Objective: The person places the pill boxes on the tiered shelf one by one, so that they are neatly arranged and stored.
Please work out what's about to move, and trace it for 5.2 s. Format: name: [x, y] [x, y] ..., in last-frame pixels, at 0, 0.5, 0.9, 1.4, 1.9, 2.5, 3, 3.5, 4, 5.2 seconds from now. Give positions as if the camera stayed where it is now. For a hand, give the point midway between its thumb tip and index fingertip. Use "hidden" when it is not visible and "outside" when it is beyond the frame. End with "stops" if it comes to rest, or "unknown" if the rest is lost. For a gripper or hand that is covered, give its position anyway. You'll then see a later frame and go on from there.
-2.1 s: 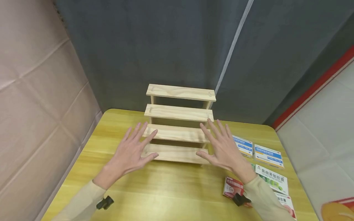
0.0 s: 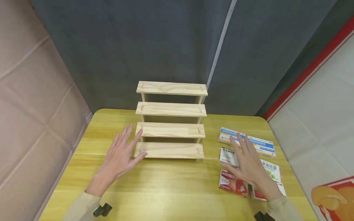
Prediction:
red pill box: [233, 182] [233, 182] [233, 182] [233, 182] [233, 182] [233, 182] [233, 182] [231, 180] [231, 175] [236, 156]
right hand: [227, 152] [231, 157] [234, 163] [234, 171] [235, 179] [236, 185] [243, 187] [241, 187] [240, 182] [247, 167]

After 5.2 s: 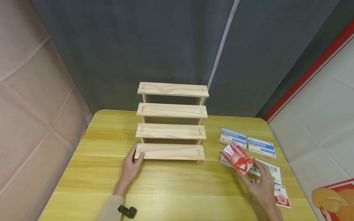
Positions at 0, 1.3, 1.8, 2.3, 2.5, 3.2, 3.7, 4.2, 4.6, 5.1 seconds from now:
red pill box: [237, 158] [237, 138] [229, 130] [225, 123] [222, 120] [212, 113] [207, 108] [203, 103] [199, 100] [194, 95]
right hand: [248, 169] [245, 150] [239, 141] [235, 133] [231, 130] [221, 121] [218, 117] [214, 111] [210, 108] [205, 102]

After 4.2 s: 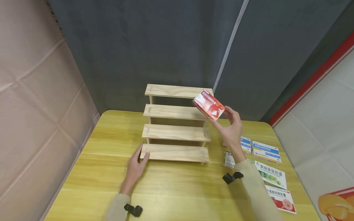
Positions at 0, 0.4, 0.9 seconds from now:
red pill box: [209, 104] [205, 102] [200, 97]
right hand: [219, 113] [215, 110] [210, 104]

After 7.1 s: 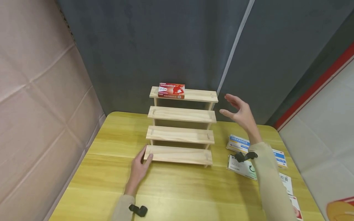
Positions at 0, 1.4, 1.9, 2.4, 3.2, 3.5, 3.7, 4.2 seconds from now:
right hand: [224, 103] [237, 125] [240, 134] [243, 140] [248, 151] [250, 155] [253, 159] [258, 165]

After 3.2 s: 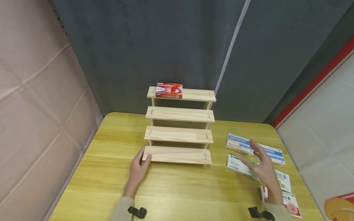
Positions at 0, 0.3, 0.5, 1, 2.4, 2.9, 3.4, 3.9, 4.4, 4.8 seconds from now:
right hand: [246, 150] [249, 154] [252, 158] [257, 164] [278, 187] [279, 193] [282, 197] [278, 201] [278, 206] [281, 209]

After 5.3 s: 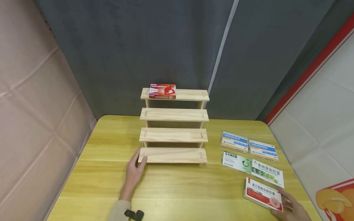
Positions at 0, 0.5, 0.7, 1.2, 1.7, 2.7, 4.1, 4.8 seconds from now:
white and red pill box: [264, 195] [261, 184] [260, 180] [256, 171] [256, 162] [256, 147] [258, 126] [250, 115]
right hand: [276, 202] [273, 192] [272, 188] [268, 181] [268, 173] [268, 157] [271, 136] [263, 123]

